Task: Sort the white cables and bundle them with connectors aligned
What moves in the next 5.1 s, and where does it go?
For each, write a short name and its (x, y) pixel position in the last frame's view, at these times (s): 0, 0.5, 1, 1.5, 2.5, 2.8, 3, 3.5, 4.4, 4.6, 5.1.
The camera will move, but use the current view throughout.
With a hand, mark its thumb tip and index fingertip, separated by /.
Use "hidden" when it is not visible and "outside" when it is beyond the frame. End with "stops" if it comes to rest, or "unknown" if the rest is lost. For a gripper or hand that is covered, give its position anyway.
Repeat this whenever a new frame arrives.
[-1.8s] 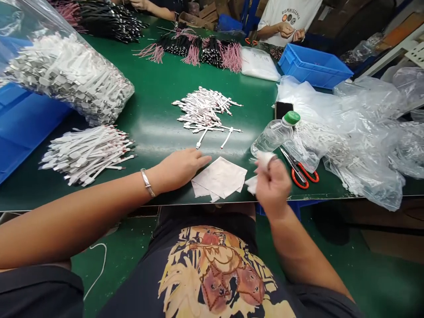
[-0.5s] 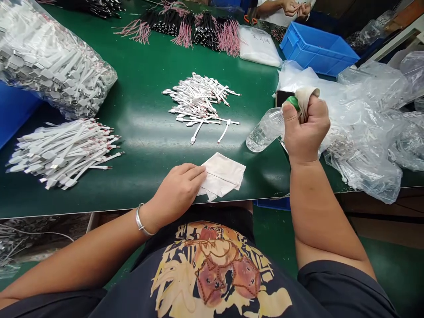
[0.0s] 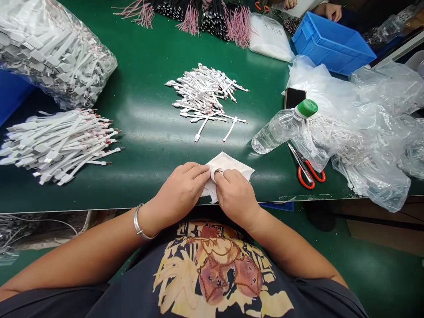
crumpled white wiping cloth: (218, 174) (218, 177) (221, 180) (217, 175) (281, 214) (277, 219) (278, 218) (224, 184) (245, 179) (260, 174) (251, 166)
single white cable: (211, 175) (212, 175) (213, 175) (212, 175) (223, 176) (224, 176) (223, 177) (212, 181) (221, 178) (224, 179) (224, 179)
left hand: (207, 184)/(215, 176) (206, 184)/(214, 176) (206, 185)/(213, 176) (207, 185)/(213, 176) (206, 175)/(209, 171) (206, 172)/(208, 172) (205, 180)/(206, 180) (205, 192)/(210, 182) (204, 194)/(211, 183) (204, 194)/(210, 183) (209, 184)/(208, 181)
right hand: (217, 182)/(213, 176) (226, 184)/(218, 180) (227, 185)/(219, 181) (224, 182)/(218, 177) (276, 199)/(275, 190) (274, 206)/(267, 197) (272, 207)/(267, 197) (227, 192)/(219, 187) (247, 186)/(238, 182) (264, 182)/(255, 177) (247, 172)/(244, 161)

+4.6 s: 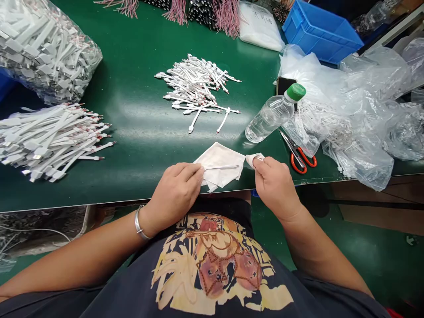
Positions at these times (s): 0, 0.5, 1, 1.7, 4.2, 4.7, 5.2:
crumpled white wiping cloth: (254, 160) (244, 152) (244, 151) (240, 156) (233, 171) stops
bundle of aligned white cables: (53, 140) (53, 140) (53, 140) (43, 142) (90, 124) (139, 118) (131, 119)
left hand: (201, 183)/(206, 173) (205, 173)/(204, 171) (202, 171)/(202, 170) (54, 167)/(37, 156) (109, 137)/(115, 124) (158, 127)/(152, 102) unknown
right hand: (258, 168)/(250, 164) (242, 160)/(239, 150) (241, 161)/(239, 151) (234, 165)/(237, 159) (109, 170)/(125, 143) (107, 115)/(130, 91) (93, 141)/(125, 84)

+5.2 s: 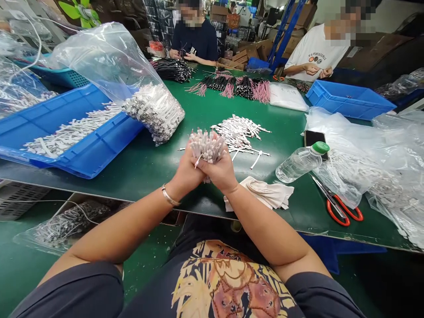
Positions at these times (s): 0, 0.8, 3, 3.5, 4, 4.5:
bundle of aligned white cables: (207, 152) (202, 155) (200, 158) (201, 161) stops
right hand: (194, 162)/(210, 135) (185, 172)/(204, 144) (194, 164)/(194, 162) (207, 147)/(204, 147) (240, 123)/(238, 128) (211, 141)/(200, 141)

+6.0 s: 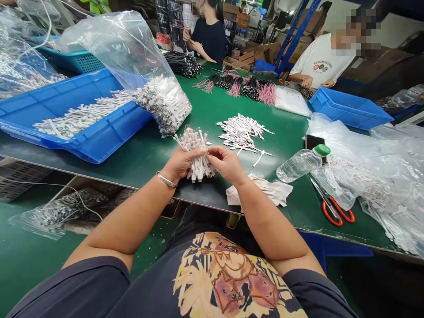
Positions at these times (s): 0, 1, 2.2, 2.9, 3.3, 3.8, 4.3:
bundle of aligned white cables: (196, 155) (188, 147) stops
left hand: (207, 151)/(206, 144) (206, 148)/(201, 141) (205, 147)/(196, 138) (204, 146)/(196, 137) (206, 149)/(197, 135) stops
right hand: (207, 156)/(204, 152) (197, 168)/(197, 169) (195, 170)/(195, 166) (204, 166)/(199, 164) (205, 165)/(198, 164) (204, 165)/(205, 155) (201, 162)/(196, 148)

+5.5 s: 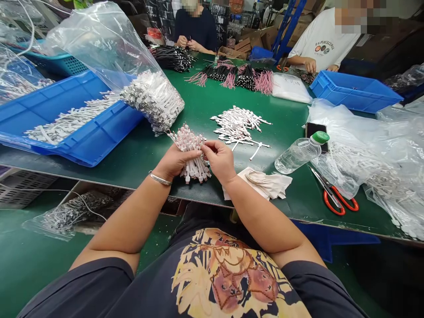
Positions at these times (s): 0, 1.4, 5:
bundle of aligned white cables: (191, 153) (156, 136) hidden
left hand: (203, 153)/(202, 142) (170, 129)/(168, 128) unknown
right hand: (203, 145)/(202, 146) (177, 140)/(167, 138) (125, 22)/(116, 17)

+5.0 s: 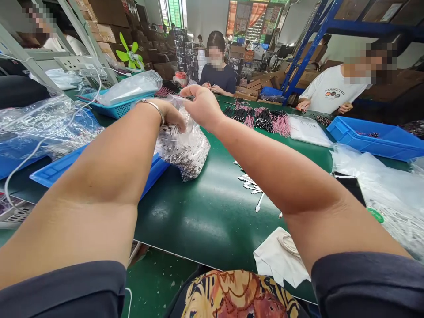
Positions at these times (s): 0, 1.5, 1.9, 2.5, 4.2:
crumpled white wiping cloth: (290, 246) (290, 246) (290, 246) (290, 246) (349, 264)
clear plastic bag of white cables: (184, 141) (178, 136) (170, 143) (178, 136) (178, 136)
loose pile of white cables: (248, 180) (248, 180) (248, 180) (248, 180) (272, 194)
right hand: (188, 104)/(181, 100) (190, 80)/(190, 54) (166, 93)/(175, 83) (266, 215)/(263, 211) (305, 253)/(305, 241)

